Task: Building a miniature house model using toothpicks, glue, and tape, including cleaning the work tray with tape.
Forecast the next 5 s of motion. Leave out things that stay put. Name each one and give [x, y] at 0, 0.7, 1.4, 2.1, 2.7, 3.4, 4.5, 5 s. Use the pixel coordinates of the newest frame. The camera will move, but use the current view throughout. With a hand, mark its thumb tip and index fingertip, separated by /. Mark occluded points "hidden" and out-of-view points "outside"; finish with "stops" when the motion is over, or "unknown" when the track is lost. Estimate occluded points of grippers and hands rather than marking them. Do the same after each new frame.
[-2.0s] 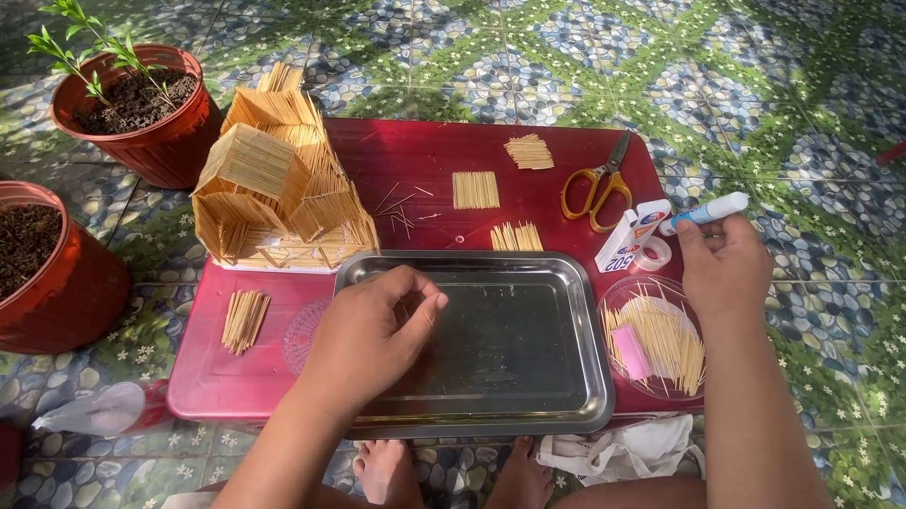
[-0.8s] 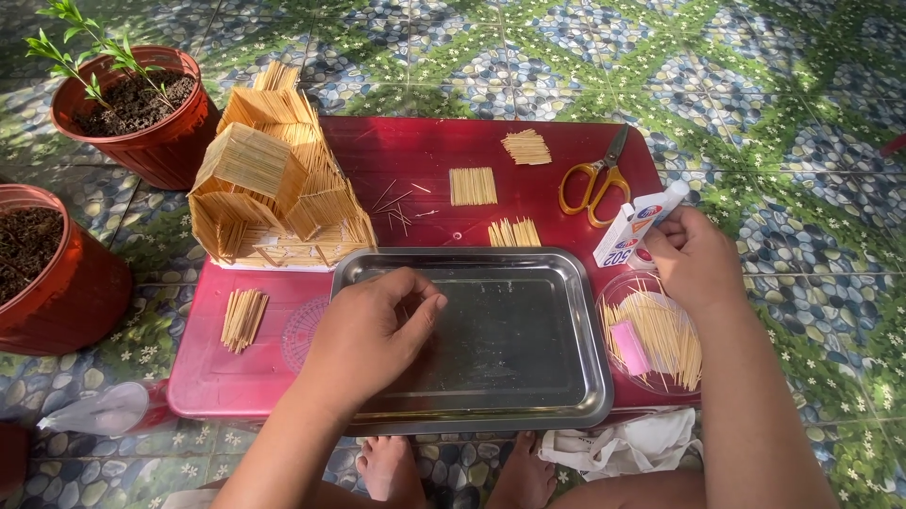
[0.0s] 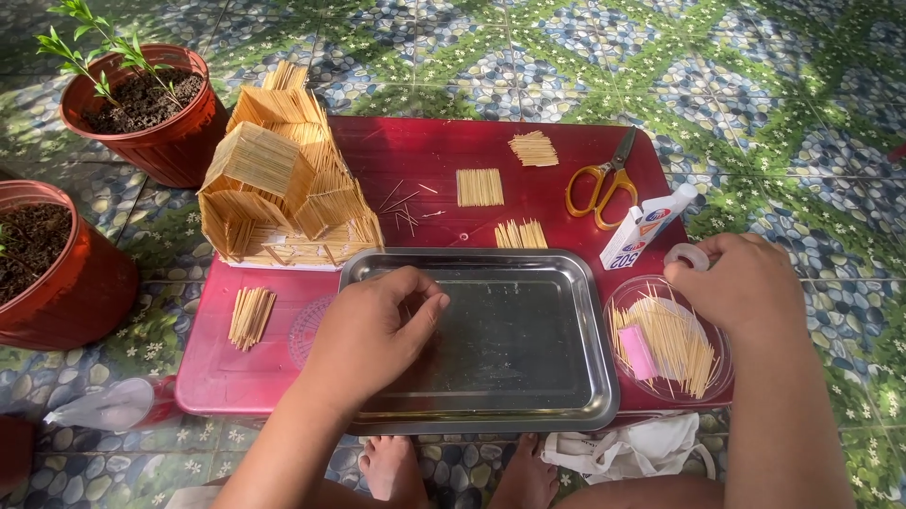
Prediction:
small roll of clear tape: [687, 260] [465, 306] [465, 304] [466, 314] [466, 310] [465, 303] [464, 316] [452, 316]
left hand: [434, 304]/[431, 305] [454, 316]/[458, 305] [450, 311]/[457, 295] [451, 314]/[461, 304] [453, 315]/[458, 307] [456, 320]/[456, 304] [461, 335]/[462, 290] [473, 358]/[463, 299]
right hand: [678, 278]/[705, 261] [469, 341]/[475, 276] [468, 336]/[490, 283] [461, 344]/[486, 295] [465, 342]/[476, 283] [473, 332]/[484, 285] [469, 349]/[462, 285] [463, 356]/[466, 294]

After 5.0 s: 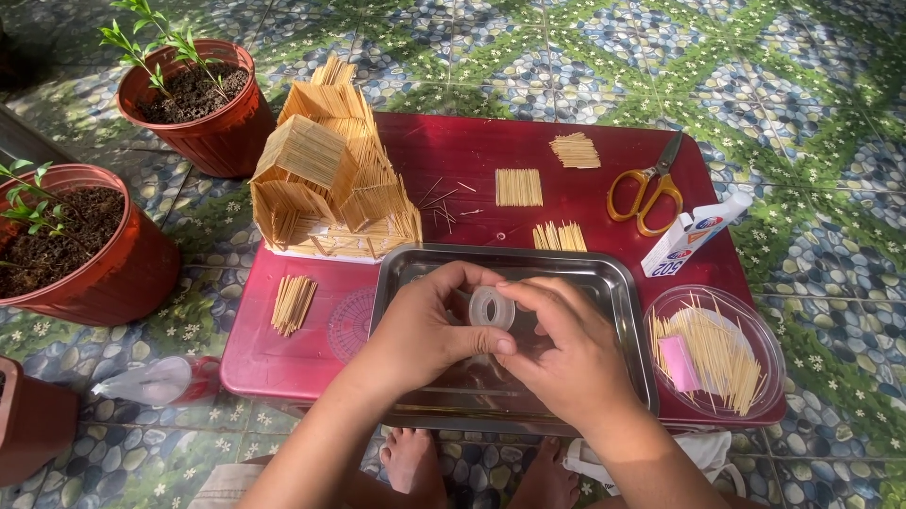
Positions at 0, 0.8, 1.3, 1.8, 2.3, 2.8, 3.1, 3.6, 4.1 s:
left hand: [509, 351]/[499, 292] [476, 289]/[489, 275] [482, 301]/[495, 289] stops
right hand: [497, 349]/[505, 287] [495, 336]/[510, 288] [487, 350]/[518, 300] [488, 354]/[517, 308] [486, 352]/[516, 300] [491, 351]/[513, 312] [486, 347]/[517, 316] [485, 352]/[511, 311] [487, 346]/[514, 299]

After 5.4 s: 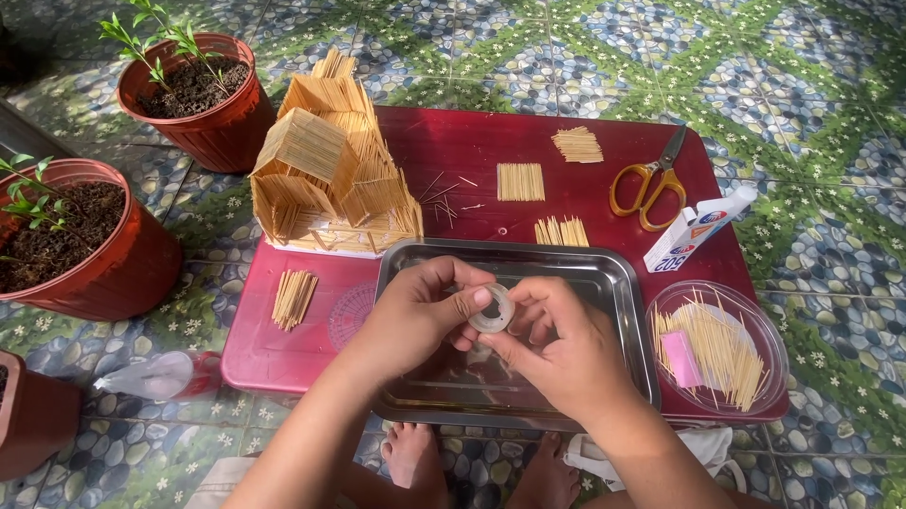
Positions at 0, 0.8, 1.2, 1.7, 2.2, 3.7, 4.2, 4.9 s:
right hand: [490, 343]/[515, 295] [485, 346]/[512, 305] [486, 346]/[508, 314] [482, 344]/[506, 305] [482, 345]/[504, 309] [477, 345]/[509, 302] stops

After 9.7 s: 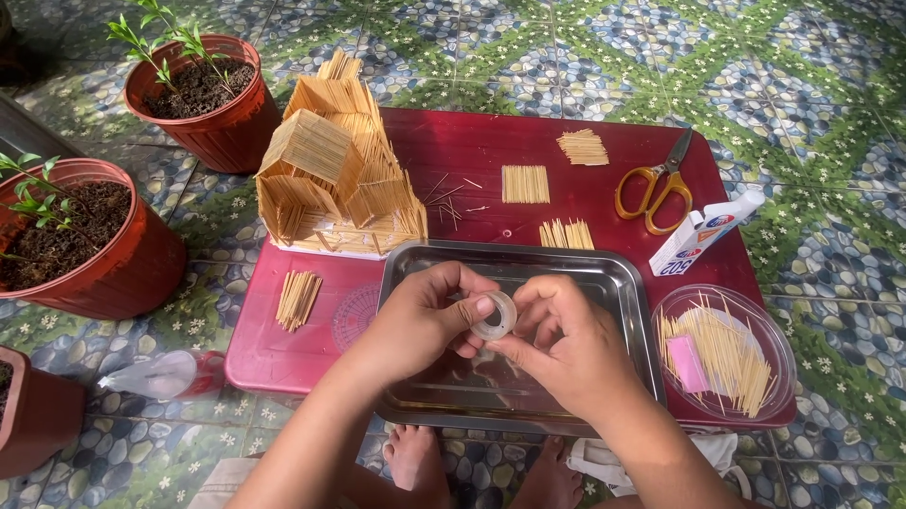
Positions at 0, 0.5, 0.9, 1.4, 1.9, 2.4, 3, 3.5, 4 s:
small roll of clear tape: [494, 315] [493, 316] [494, 319] [492, 319] [490, 319] [491, 329] [489, 333] [488, 330] [513, 292]
left hand: [486, 305]/[492, 299] [486, 304]/[492, 301] [490, 308]/[495, 305] [487, 307]/[492, 304] [484, 301]/[491, 300] [487, 311]/[493, 311] [486, 315]/[491, 317] [482, 310]/[488, 316] [495, 293]/[498, 280]
right hand: [495, 348]/[519, 300] [495, 348]/[517, 327] [498, 353]/[513, 312] [496, 351]/[512, 309] [525, 322]/[525, 310] [522, 328]/[519, 329] [508, 334]/[518, 340] [510, 333]/[514, 335] [501, 319]/[521, 303]

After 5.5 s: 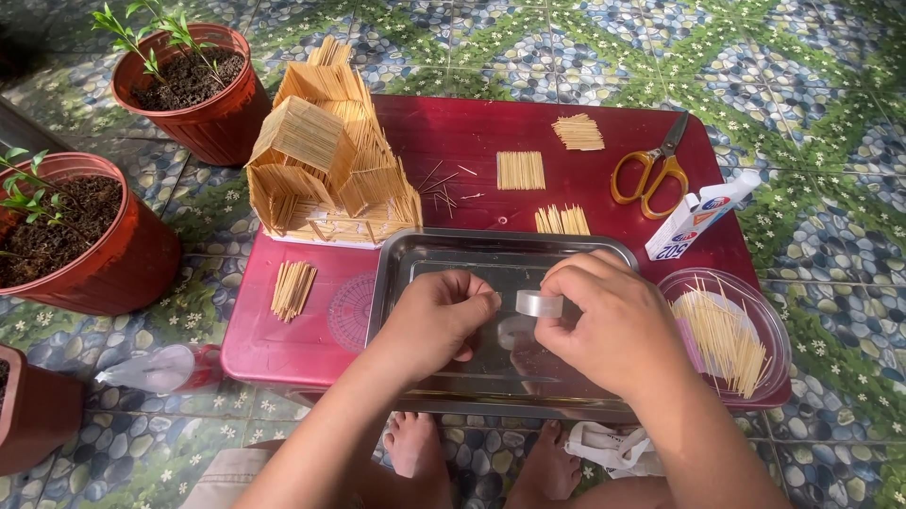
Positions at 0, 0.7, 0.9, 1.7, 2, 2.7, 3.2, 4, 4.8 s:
small roll of clear tape: [539, 304] [605, 335] [606, 340] [597, 349] stops
left hand: [493, 306]/[490, 315] [514, 323]/[499, 341] [522, 333]/[502, 346] [518, 355]/[496, 363] [513, 357]/[490, 362] [514, 357]/[492, 362] stops
right hand: [553, 313]/[554, 305] [617, 361]/[621, 343] [618, 363]/[623, 345] [608, 366]/[620, 352] [601, 366]/[613, 350] [603, 365]/[616, 349] [612, 361]/[624, 344] stops

